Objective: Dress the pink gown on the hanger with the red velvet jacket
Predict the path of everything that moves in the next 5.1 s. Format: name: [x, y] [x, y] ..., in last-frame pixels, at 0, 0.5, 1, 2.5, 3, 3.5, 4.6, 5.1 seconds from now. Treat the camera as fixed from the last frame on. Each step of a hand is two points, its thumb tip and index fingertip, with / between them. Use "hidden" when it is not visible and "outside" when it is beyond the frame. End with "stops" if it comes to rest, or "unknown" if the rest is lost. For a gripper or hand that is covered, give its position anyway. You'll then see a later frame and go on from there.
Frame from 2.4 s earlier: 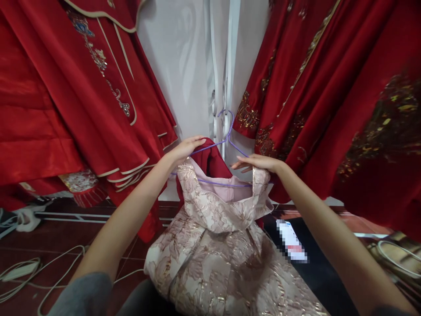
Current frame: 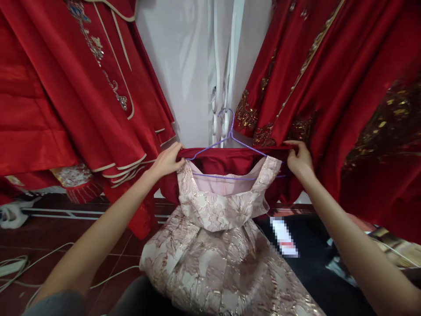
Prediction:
red velvet jacket: [227, 161] [225, 164] [230, 164] [225, 178] stops
left hand: [185, 160]/[187, 153] [187, 170]/[184, 158] [216, 166]/[211, 155] [218, 179]/[218, 176] [222, 181]/[223, 179] stops
right hand: [289, 152]/[283, 142] [286, 181]/[280, 158] [252, 181]/[248, 170] [224, 177]/[225, 172] [226, 179]/[225, 174] [226, 181]/[228, 174] [229, 180]/[227, 168] [228, 181]/[227, 167]

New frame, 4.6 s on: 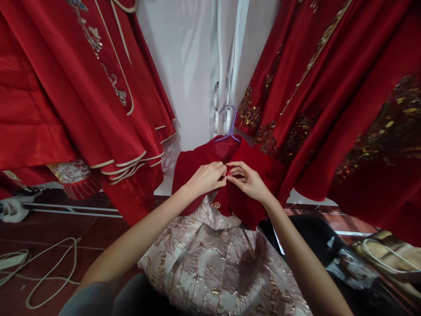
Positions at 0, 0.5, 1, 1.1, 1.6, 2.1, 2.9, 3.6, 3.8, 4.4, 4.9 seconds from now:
left hand: [224, 179]/[224, 178] [224, 179]/[223, 181] [221, 187]/[223, 176] [214, 195]/[216, 181] [185, 207]/[187, 195] [214, 230]/[217, 214] [194, 189]/[192, 184] [199, 182]/[198, 183] [199, 184]/[198, 183] [195, 192]/[197, 188] [209, 218]/[210, 212]
right hand: [230, 179]/[228, 166] [228, 179]/[228, 166] [226, 195]/[237, 176] [223, 204]/[229, 188] [239, 195]/[242, 193] [220, 210]/[225, 202] [220, 204]/[224, 195] [206, 183]/[202, 179] [205, 184]/[201, 180] [210, 187]/[204, 185] [227, 210]/[224, 204]

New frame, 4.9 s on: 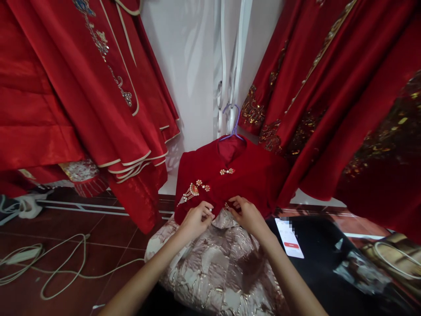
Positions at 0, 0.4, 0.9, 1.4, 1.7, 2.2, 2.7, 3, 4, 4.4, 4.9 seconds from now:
left hand: [213, 217]/[213, 210] [206, 216]/[209, 214] [204, 218]/[209, 214] [204, 216]/[208, 214] [203, 219]/[206, 217] [207, 216]/[205, 213] [205, 215]/[205, 213] [198, 205]/[199, 205] [211, 214]/[206, 212] [202, 186]/[205, 186] [205, 185]/[208, 188]
right hand: [230, 208]/[228, 203] [228, 212]/[227, 202] [225, 212]/[225, 207] [220, 217]/[223, 213] [214, 227]/[217, 220] [210, 211]/[210, 209] [210, 211]/[208, 208] [226, 210]/[222, 206] [213, 216]/[215, 213] [220, 218]/[220, 214] [215, 221]/[216, 217]

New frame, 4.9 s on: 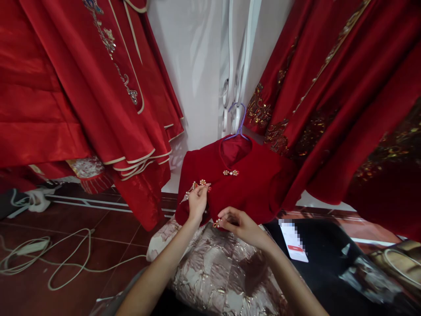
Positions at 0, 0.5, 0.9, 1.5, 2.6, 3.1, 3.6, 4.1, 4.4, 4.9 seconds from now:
red velvet jacket: [230, 184] [232, 186] [235, 187] [234, 183] [226, 161] [204, 188] [178, 220] stops
pink brocade gown: [222, 256] [222, 256] [222, 256] [222, 256] [222, 256] [227, 238] [229, 239] [228, 239] [228, 244] [230, 245]
left hand: [208, 185]/[212, 188] [233, 176]/[233, 174] [234, 176]/[235, 176] [229, 169]/[231, 164] [186, 152]/[186, 155] unknown
right hand: [219, 222]/[219, 218] [234, 235]/[233, 231] [235, 236]/[234, 233] [232, 189]/[229, 184] [270, 170]/[276, 162] [280, 162]/[276, 168] [279, 162]/[277, 160] [286, 164]/[285, 159] [287, 196]/[288, 204] [283, 173]/[278, 169]

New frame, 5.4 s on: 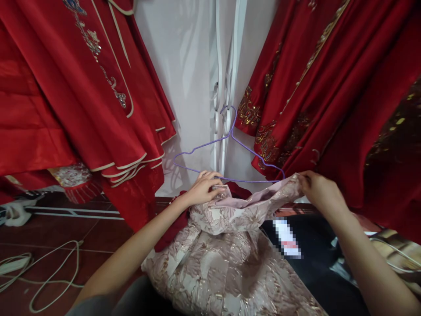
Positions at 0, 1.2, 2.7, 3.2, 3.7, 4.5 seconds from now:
red velvet jacket: [172, 228] [172, 228] [170, 220] [205, 163] [214, 157] [216, 160]
left hand: [225, 190]/[223, 191] [181, 165]/[180, 163] [182, 195]/[182, 195] [196, 143]/[193, 146] [196, 126]/[194, 132] [197, 134]/[196, 137]
right hand: [301, 179]/[298, 179] [268, 158]/[266, 159] [267, 158]/[266, 162] [270, 155]/[265, 163] [246, 158]/[243, 162] [244, 152]/[249, 159]

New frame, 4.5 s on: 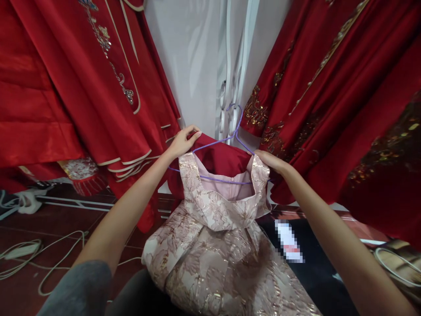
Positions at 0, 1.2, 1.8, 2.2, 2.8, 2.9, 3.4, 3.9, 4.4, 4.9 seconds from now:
red velvet jacket: [220, 159] [237, 164] [233, 162] [239, 156] [235, 164] [238, 165] [230, 163] [231, 181] [230, 181] [231, 186]
left hand: [201, 132]/[201, 135] [184, 155]/[181, 152] [193, 143]/[194, 136] [190, 136]/[179, 130] [174, 154]/[177, 150] [176, 157]/[177, 151] [187, 153]/[184, 150] [225, 173]/[219, 173] [220, 174]/[219, 166] [222, 179]/[225, 176]
right hand: [249, 152]/[253, 159] [301, 166]/[295, 161] [276, 147]/[269, 147] [300, 135]/[298, 131] [321, 166]/[307, 155] [327, 169]/[314, 159] [286, 177]/[285, 178] [231, 198]/[231, 184] [230, 189]/[235, 173] [231, 177]/[233, 176]

